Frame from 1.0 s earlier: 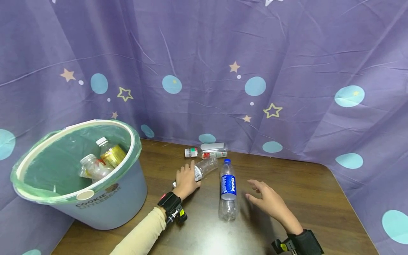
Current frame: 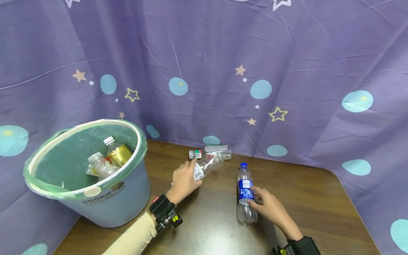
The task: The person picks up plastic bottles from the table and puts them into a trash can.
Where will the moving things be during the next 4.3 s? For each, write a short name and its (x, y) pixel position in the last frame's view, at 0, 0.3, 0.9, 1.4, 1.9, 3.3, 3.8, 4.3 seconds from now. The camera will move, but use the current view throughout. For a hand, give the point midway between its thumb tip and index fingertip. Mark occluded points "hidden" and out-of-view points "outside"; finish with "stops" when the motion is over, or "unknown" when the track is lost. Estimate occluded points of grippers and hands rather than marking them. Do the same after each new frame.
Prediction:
clear bottle with white and black label: (201, 169) (203, 165) (182, 136) (147, 123) (109, 122) hidden (82, 173) (77, 174)
left hand: (202, 171) (205, 166) (186, 134) (157, 122) (119, 125) unknown

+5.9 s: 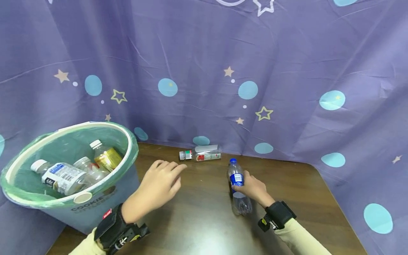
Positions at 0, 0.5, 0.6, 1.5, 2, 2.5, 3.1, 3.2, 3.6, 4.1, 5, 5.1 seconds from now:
bottle with blue cap and blue label: (238, 186) (240, 185) (240, 184) (247, 171) (235, 180) (227, 188) (221, 194) (221, 195) (218, 195) (198, 190) (110, 128) (96, 124)
left hand: (185, 173) (188, 181) (188, 182) (204, 174) (224, 179) (227, 191) (224, 196) (224, 196) (221, 196) (201, 191) (116, 130) (103, 126)
right hand: (244, 182) (245, 188) (247, 189) (255, 176) (242, 184) (235, 191) (230, 196) (230, 197) (229, 197) (229, 192) (237, 193) (238, 193)

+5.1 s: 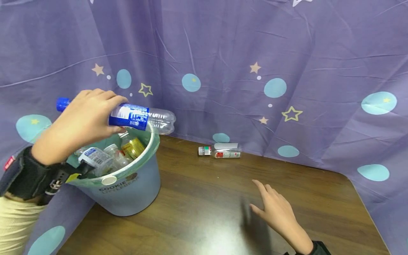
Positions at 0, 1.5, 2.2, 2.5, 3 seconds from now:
bottle with blue cap and blue label: (122, 115) (122, 145) stops
left hand: (129, 117) (119, 136) (131, 117) (128, 109) unknown

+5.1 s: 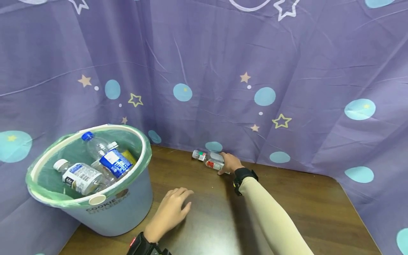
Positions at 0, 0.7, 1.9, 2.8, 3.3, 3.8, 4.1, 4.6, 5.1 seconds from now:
square clear bottle with red and white label: (212, 160) (228, 167) (223, 195) (203, 189) (158, 150) (106, 132) (103, 137) (108, 146) (106, 153)
left hand: (196, 200) (203, 190) (215, 191) (184, 189) (134, 154) (80, 142) (73, 140) (86, 138) unknown
right hand: (223, 166) (241, 169) (237, 197) (247, 194) (249, 197) (248, 199) (247, 201) stops

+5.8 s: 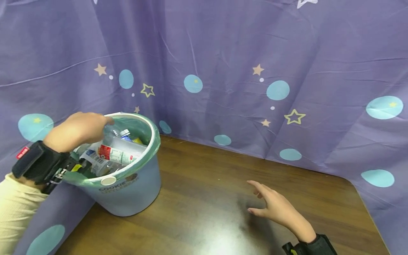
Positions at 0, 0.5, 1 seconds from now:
left hand: (108, 127) (145, 126) (182, 155)
right hand: (252, 196) (261, 189) (271, 182)

